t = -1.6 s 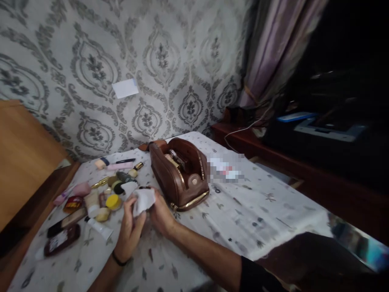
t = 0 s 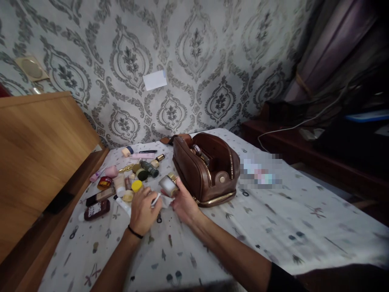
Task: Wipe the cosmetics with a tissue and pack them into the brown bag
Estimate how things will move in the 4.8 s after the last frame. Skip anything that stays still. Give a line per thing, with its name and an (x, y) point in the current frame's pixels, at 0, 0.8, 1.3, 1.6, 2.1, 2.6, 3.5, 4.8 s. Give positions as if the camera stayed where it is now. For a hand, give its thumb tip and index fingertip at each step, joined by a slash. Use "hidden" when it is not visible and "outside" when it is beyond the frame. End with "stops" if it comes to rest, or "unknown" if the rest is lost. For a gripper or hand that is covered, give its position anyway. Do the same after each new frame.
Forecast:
frosted cream jar with gold lid: (168, 186) (165, 193) (160, 193) (162, 189) (161, 184) (214, 141) (212, 162) hidden
white tissue: (157, 200) (163, 194) (160, 196) (159, 197) (157, 200) stops
left hand: (159, 196)/(157, 204) (170, 201)/(165, 179) (149, 181)/(154, 182) (158, 185)/(159, 175) (167, 182)/(162, 176) (217, 143)/(211, 133) (208, 171)/(212, 160) (216, 175)/(207, 165)
right hand: (178, 175)/(169, 178) (170, 182)/(166, 183) (159, 197)/(158, 185) (156, 200)/(160, 184) (156, 200)/(165, 178) (156, 209)/(154, 198) (160, 206)/(155, 200) (161, 205)/(155, 200)

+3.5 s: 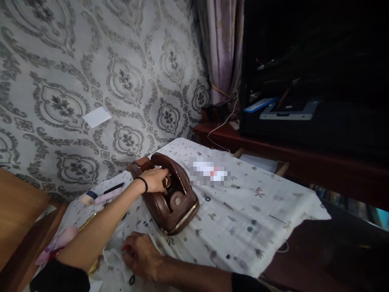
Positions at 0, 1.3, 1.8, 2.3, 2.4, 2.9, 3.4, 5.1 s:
frosted cream jar with gold lid: (167, 182) hidden (167, 191) stops
beige foundation bottle with black cap: (45, 288) (45, 288) (45, 288) (45, 288) (45, 288) (45, 288) (45, 288) (112, 243)
left hand: (164, 194)/(167, 180) (174, 194)/(166, 186) (167, 175)/(163, 173) (129, 217)/(136, 210) (125, 222)/(132, 217) (126, 227)/(130, 224) (114, 226)/(120, 222) unknown
right hand: (125, 260)/(118, 256) (126, 257)/(120, 254) (127, 257)/(120, 254) (123, 262)/(116, 263) (124, 269)/(118, 272) (110, 289)/(118, 287) (106, 275)/(127, 282) (112, 242)/(112, 230)

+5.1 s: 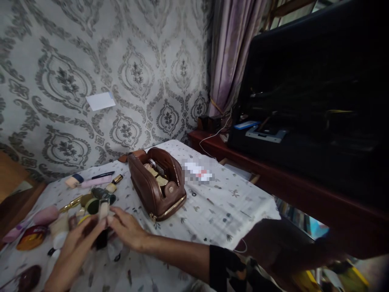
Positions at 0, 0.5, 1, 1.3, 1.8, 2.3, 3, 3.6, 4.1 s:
white tissue: hidden (118, 233) (112, 227) (126, 211) (110, 206) (107, 210) (119, 216) (95, 217) (98, 213)
beige foundation bottle with black cap: (103, 222) (129, 204) (130, 207) (129, 213) (124, 225) (125, 223) (123, 219) (118, 221) (119, 217)
right hand: (108, 218)/(106, 209) (130, 193)/(125, 203) (130, 196)/(126, 207) (126, 202)/(121, 213) (121, 209)/(119, 228) (119, 214)/(120, 228) (124, 209)/(113, 216) (115, 227)/(120, 211) (119, 217)/(121, 212)

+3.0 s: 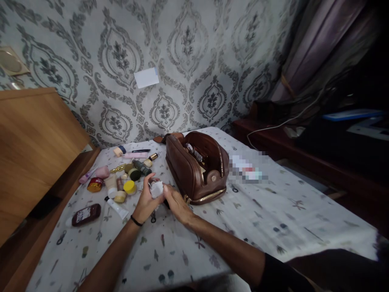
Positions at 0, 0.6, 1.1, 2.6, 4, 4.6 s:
white tissue: (156, 189) (138, 184) (139, 182) (141, 186) (144, 189) (151, 187)
beige foundation bottle with black cap: (159, 193) (153, 193) (155, 189) (154, 187) (163, 191) (157, 202)
left hand: (166, 191)/(156, 175) (139, 176)/(146, 181) (141, 176)/(145, 172) (135, 177)/(140, 170) (137, 179)/(147, 175) (143, 179)/(148, 177)
right hand: (164, 185)/(152, 188) (154, 197)/(157, 185) (158, 190)/(158, 186) (158, 190)/(156, 185) (158, 188)/(159, 189) (149, 210)/(152, 206)

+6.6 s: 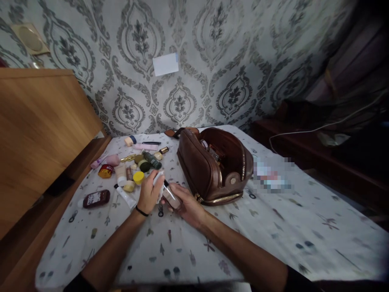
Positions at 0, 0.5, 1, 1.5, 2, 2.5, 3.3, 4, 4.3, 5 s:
white tissue: (159, 182) (166, 188) (154, 183) (162, 190) (168, 189) (178, 183) (155, 193) stops
beige foundation bottle with black cap: (170, 195) (172, 188) (167, 194) (170, 190) (171, 190) (173, 178) (172, 189) (172, 191) (171, 183) (242, 148)
left hand: (164, 175)/(165, 176) (169, 180)/(168, 170) (155, 168)/(163, 173) (161, 172)/(167, 172) (169, 185)/(169, 167) (176, 205)/(188, 198) (170, 178)/(170, 173) (173, 183)/(170, 175) (175, 178)/(172, 169) (247, 144)/(245, 136)
right hand: (169, 187)/(166, 188) (173, 182)/(172, 181) (164, 197)/(161, 189) (169, 187)/(166, 183) (170, 184)/(168, 186) (172, 180)/(170, 183) (175, 179)/(167, 185) (175, 177)/(169, 186) (183, 171)/(172, 182) (174, 176)/(166, 189)

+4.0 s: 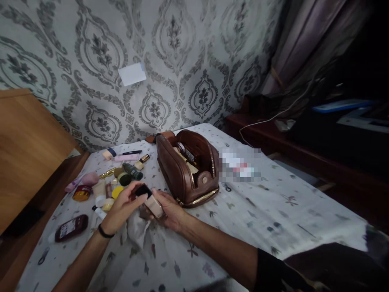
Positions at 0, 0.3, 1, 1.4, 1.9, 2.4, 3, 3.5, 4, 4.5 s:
beige foundation bottle with black cap: (150, 201) (147, 193) (204, 148) (197, 146) (209, 147) (216, 161) (213, 162) (187, 149) (151, 203) (149, 208)
left hand: (148, 193)/(147, 185) (147, 188)/(146, 179) (207, 144)/(206, 137) (208, 148)/(204, 142) (221, 152)/(218, 145) (220, 167)/(223, 159) (214, 168)/(217, 161) (188, 151)/(183, 141) (158, 206)/(156, 197) (152, 214)/(154, 192)
right hand: (151, 186)/(148, 196) (160, 178)/(151, 191) (153, 185)/(146, 200) (151, 186)/(144, 201) (150, 193)/(146, 200) (150, 193)/(146, 200) (150, 191)/(147, 199) (158, 182)/(151, 192) (160, 182)/(154, 195) unknown

